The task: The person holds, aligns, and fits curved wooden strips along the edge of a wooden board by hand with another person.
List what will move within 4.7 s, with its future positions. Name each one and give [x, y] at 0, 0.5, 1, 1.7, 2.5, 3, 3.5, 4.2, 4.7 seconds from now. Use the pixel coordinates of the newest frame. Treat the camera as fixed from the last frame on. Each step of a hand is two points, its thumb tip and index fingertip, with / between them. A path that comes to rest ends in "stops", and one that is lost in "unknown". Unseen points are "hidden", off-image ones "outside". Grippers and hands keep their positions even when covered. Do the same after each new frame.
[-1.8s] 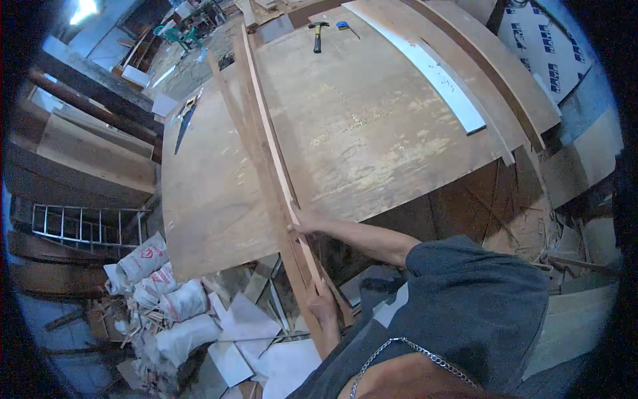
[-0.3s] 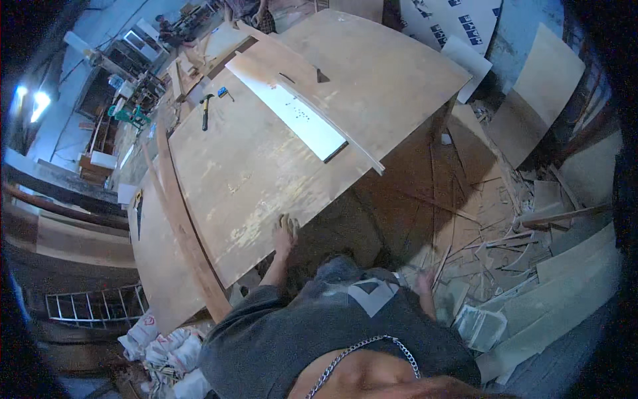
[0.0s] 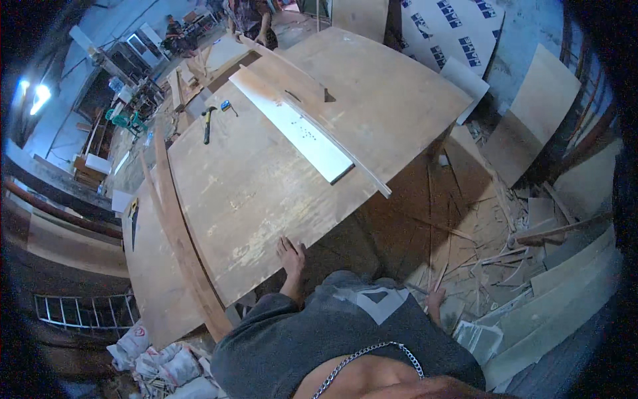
left hand: [300, 242]/[282, 235] [300, 242]/[284, 236] [301, 241]/[286, 234] [301, 243]/[287, 236] [323, 204]/[308, 200] stops
right hand: [429, 283]/[439, 280] [423, 287]/[432, 284] [420, 287]/[430, 285] [419, 288]/[429, 285] [419, 315]/[429, 313] [421, 291]/[429, 289] [419, 291]/[426, 288] [414, 291]/[424, 288] [413, 292]/[420, 290]

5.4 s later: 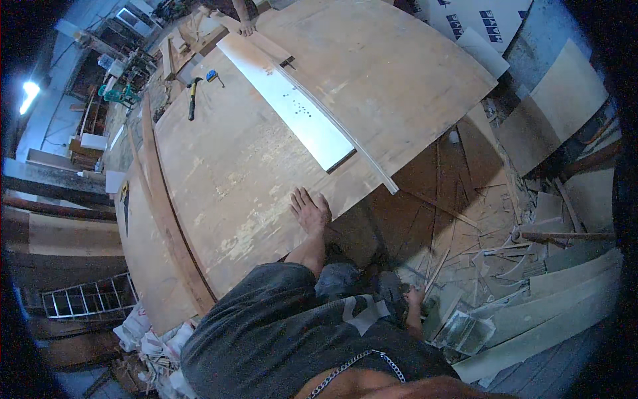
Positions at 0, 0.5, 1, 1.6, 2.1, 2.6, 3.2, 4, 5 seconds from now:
right hand: [411, 282]/[419, 280] [412, 281]/[418, 280] [411, 281]/[419, 279] [413, 281]/[418, 279] [411, 281]/[420, 279] [413, 281]/[419, 279] [413, 281]/[417, 278] [447, 232]/[445, 239] [334, 97]/[334, 93]

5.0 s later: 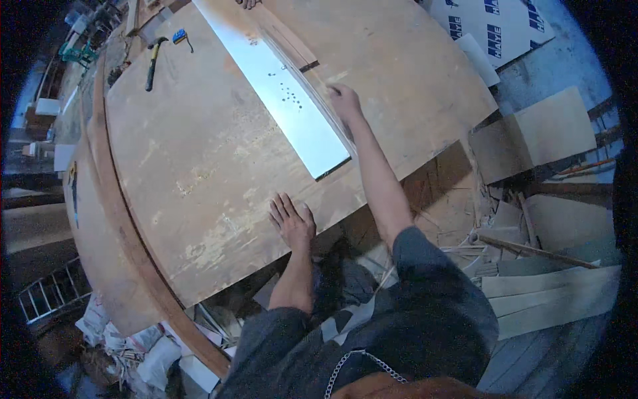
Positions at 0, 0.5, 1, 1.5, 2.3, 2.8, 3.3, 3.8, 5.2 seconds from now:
right hand: [331, 89]/[330, 84] [304, 65]/[310, 63] [309, 69]/[315, 68] [317, 75]/[322, 74] [328, 89]/[332, 87] [335, 98]/[339, 95] [338, 101]/[340, 100] [335, 101]/[340, 103] [355, 124]/[357, 121]

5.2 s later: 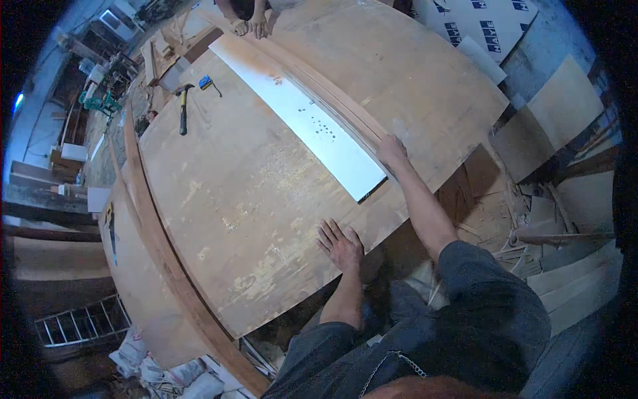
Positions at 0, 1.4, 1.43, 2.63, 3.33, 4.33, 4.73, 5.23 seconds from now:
wooden plank with lengthwise cuts: [317, 82] [317, 82] [317, 82] [329, 87] [333, 96] [335, 101] [342, 107] [356, 118]
left hand: [350, 228]/[330, 218] [350, 228]/[329, 219] [351, 228]/[330, 219] [351, 227]/[330, 219] [349, 227]/[328, 218] [404, 204]/[395, 187] [411, 194]/[413, 187] [417, 198]/[419, 187]
right hand: [385, 145]/[386, 142] [392, 153]/[391, 155] [392, 154]/[392, 154] [414, 180]/[415, 176] [424, 193]/[426, 186] [434, 199]/[435, 191] [425, 196]/[425, 191] [427, 195]/[424, 188]

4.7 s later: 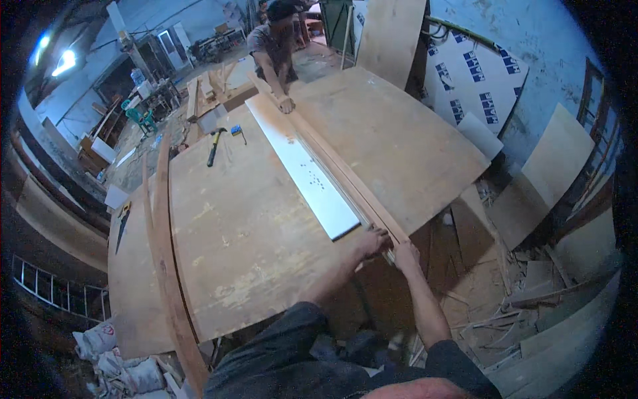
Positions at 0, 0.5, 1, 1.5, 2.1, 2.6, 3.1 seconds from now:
wooden plank with lengthwise cuts: [338, 165] [347, 174] [351, 173] [347, 170] [357, 179] [356, 183] [358, 187]
left hand: [388, 244]/[391, 239] [393, 248]/[396, 240] [399, 245]/[401, 236] [401, 246]/[404, 242] [407, 255]/[410, 250] [414, 266]/[414, 255] [420, 272]/[420, 265]
right hand: [400, 246]/[402, 243] [401, 244]/[400, 239] [408, 251]/[409, 248] [409, 253]/[412, 247] [411, 261]/[410, 263] [414, 265]/[413, 269] [423, 274]/[420, 276]

